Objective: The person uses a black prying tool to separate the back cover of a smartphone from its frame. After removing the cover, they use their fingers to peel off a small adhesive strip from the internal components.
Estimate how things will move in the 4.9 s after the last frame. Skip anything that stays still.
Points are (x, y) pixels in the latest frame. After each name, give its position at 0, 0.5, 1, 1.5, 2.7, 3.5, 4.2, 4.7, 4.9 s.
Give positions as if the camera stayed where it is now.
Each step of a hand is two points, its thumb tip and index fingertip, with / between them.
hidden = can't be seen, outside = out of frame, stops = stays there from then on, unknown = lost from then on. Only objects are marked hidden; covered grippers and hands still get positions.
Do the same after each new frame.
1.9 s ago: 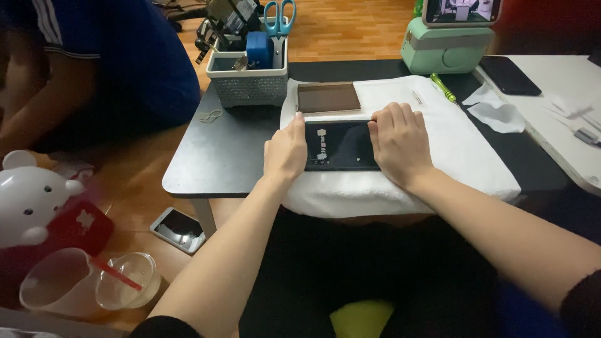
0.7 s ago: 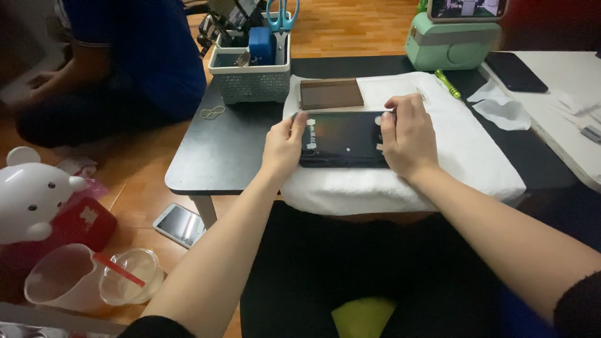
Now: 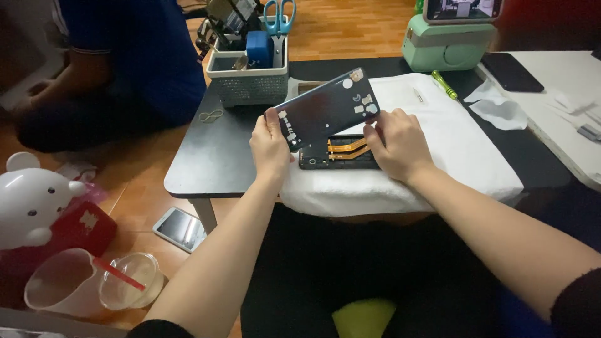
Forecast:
black phone back cover with stickers: (325, 110) (329, 117) (323, 117) (303, 125) (246, 148) (244, 142) stops
left hand: (267, 108)/(283, 128) (274, 112)/(276, 120) (278, 106)/(278, 106) (290, 126)/(294, 131) (238, 138)/(223, 148) (230, 132)/(215, 143) (323, 125)/(313, 123) (330, 133)/(324, 136) (329, 133)/(325, 136)
right hand: (362, 127)/(374, 131) (355, 142)/(371, 121) (354, 138)/(360, 130) (354, 141)/(344, 114) (367, 132)/(365, 119) (366, 133)/(368, 137) (365, 132)/(373, 145) stops

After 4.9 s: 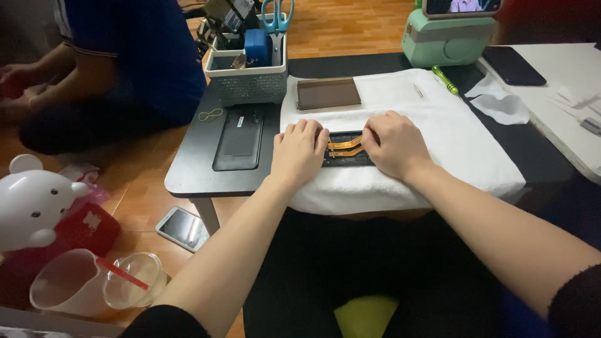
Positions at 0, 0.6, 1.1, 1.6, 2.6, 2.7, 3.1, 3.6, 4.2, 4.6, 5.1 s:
left hand: (326, 130)/(323, 134) (314, 139)/(323, 131) (319, 139)/(323, 131) (320, 138)/(320, 130) (335, 133)/(321, 131) (336, 133)/(320, 133) (337, 133)/(319, 137) (326, 128)/(314, 126) stops
right hand: (364, 129)/(372, 141) (385, 130)/(373, 132) (401, 124)/(389, 129) (382, 125)/(381, 127) (390, 119)/(384, 123) (390, 119)/(385, 125) (388, 124)/(389, 127) (391, 124)/(392, 128) (422, 100)/(416, 95) (423, 85)/(412, 86) (425, 94)/(415, 89)

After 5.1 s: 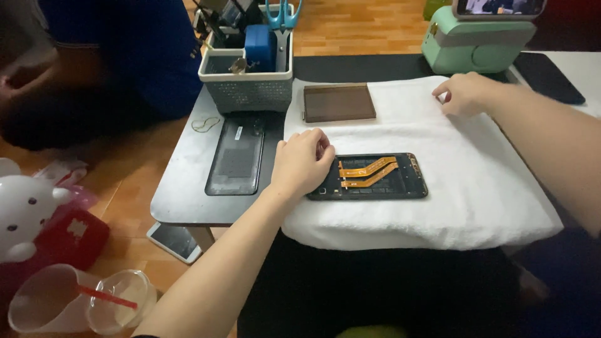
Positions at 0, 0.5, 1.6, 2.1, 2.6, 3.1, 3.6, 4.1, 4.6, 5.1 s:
smartphone body with orange ribbon cables: (366, 177) (365, 177) (365, 177) (363, 175) (363, 176) (360, 183) stops
small metal screwdriver bit: (440, 99) (437, 98) (436, 92) (354, 138) (331, 156) (309, 151) (306, 140) (305, 138) (306, 139) (305, 147)
left hand: (329, 147)/(327, 153) (329, 147)/(325, 154) (327, 146)/(325, 153) (314, 143)/(324, 142) (293, 149)/(305, 140) (296, 162)/(307, 141) (299, 163)/(306, 140) (300, 164)/(304, 138) (301, 164)/(305, 137) (305, 164)/(300, 137)
right hand: (446, 106)/(434, 98) (442, 112)/(433, 92) (438, 98)/(435, 85) (363, 139)/(353, 135) (335, 153)/(332, 142) (308, 139)/(308, 142) (304, 137)/(303, 143) (301, 141)/(307, 145) (307, 141)/(314, 146) (301, 138)/(310, 153)

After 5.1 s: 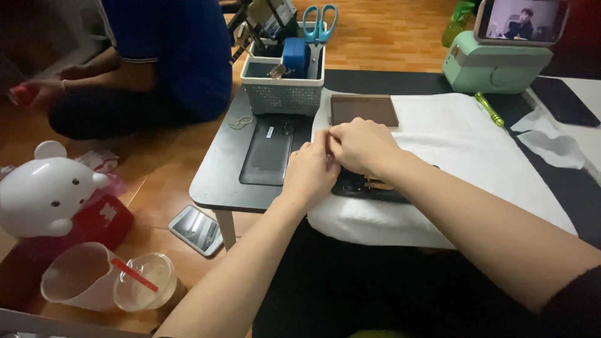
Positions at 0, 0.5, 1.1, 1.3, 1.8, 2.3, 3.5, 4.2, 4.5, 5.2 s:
left hand: (334, 162)/(331, 138) (334, 162)/(332, 128) (331, 163)/(331, 127) (328, 162)/(329, 127) (330, 161)/(329, 127) (330, 162)/(331, 129) (333, 160)/(329, 128) (333, 163)/(327, 115) (336, 162)/(324, 117) (342, 155)/(332, 119)
right hand: (332, 138)/(339, 153) (335, 136)/(350, 150) (337, 143)/(343, 152) (340, 146)/(343, 148) (341, 148)/(340, 151) (338, 150)/(338, 152) (333, 151)/(339, 149) (337, 153)/(331, 138) (338, 153)/(332, 141) (335, 141)/(348, 140)

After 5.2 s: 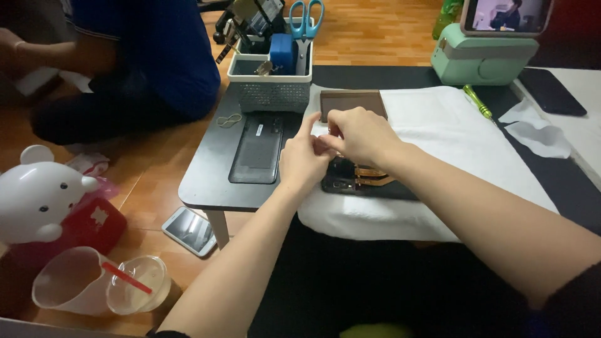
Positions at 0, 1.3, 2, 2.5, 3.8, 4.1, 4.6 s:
smartphone body with orange ribbon cables: (377, 179) (374, 184) (372, 186) (399, 171) stops

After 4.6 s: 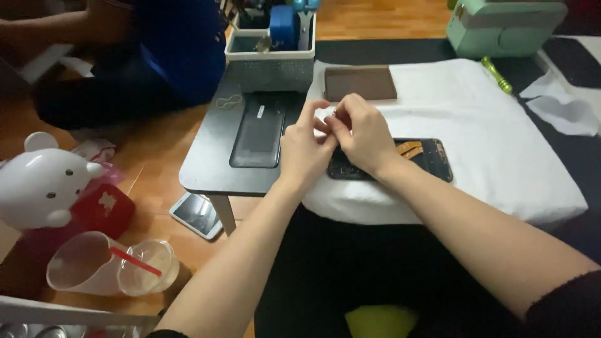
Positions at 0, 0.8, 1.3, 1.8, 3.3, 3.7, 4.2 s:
left hand: (338, 131)/(328, 106) (337, 130)/(325, 104) (334, 131)/(326, 114) stops

